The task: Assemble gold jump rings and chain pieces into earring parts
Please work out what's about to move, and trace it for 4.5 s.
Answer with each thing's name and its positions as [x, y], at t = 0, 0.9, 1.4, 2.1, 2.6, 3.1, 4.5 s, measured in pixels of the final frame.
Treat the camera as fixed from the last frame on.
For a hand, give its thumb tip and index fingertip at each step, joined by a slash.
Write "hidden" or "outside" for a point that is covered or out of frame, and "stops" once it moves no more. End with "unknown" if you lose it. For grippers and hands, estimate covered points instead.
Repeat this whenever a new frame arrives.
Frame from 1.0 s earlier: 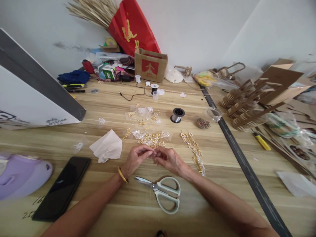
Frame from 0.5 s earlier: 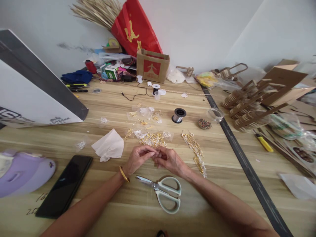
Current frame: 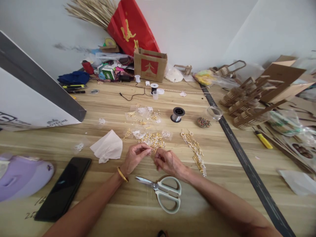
thin clear beading thread: [154, 153] [153, 155] [152, 159] [149, 164] [149, 164] [149, 164] [150, 162]
left hand: [152, 150]/[151, 151] [152, 155]/[153, 157] [152, 159]/[149, 161] [150, 163]/[145, 166] [150, 163]/[146, 165] [149, 163]/[145, 164] [151, 161]/[146, 162]
right hand: [157, 160]/[156, 162] [153, 156]/[152, 158] [151, 161]/[152, 164] [150, 167]/[150, 167] [150, 167]/[149, 167] [151, 166]/[150, 165] [151, 163]/[152, 164]

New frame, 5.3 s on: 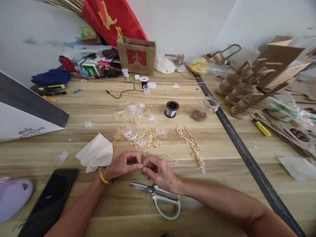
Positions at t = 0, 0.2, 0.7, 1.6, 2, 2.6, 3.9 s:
thin clear beading thread: [143, 167] [142, 168] [141, 169] [140, 172] [139, 175] stops
left hand: [144, 166]/[138, 168] [143, 166]/[138, 168] [142, 166]/[138, 168] [144, 159]/[141, 162] [151, 155]/[152, 157] [157, 147]/[159, 148] [158, 146]/[157, 148]
right hand: [142, 169]/[144, 171] [142, 171]/[144, 172] [142, 175]/[143, 177] [143, 176]/[142, 179] [143, 178]/[142, 181] stops

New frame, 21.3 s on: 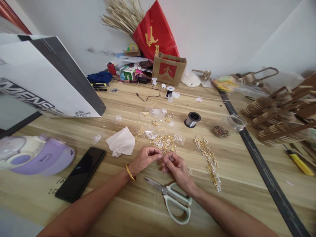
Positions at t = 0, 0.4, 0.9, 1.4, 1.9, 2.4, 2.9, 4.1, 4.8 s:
thin clear beading thread: [163, 157] [163, 157] [164, 157] [164, 157] [164, 158] [164, 158] [164, 157] [162, 165] [163, 162]
right hand: [165, 159]/[165, 162] [164, 158]/[164, 162] [166, 157]/[165, 161] [166, 157]/[165, 161] [165, 157]/[165, 161] [165, 157]/[165, 161] [165, 157]/[165, 161] [163, 175]/[161, 171] [165, 167]/[166, 164]

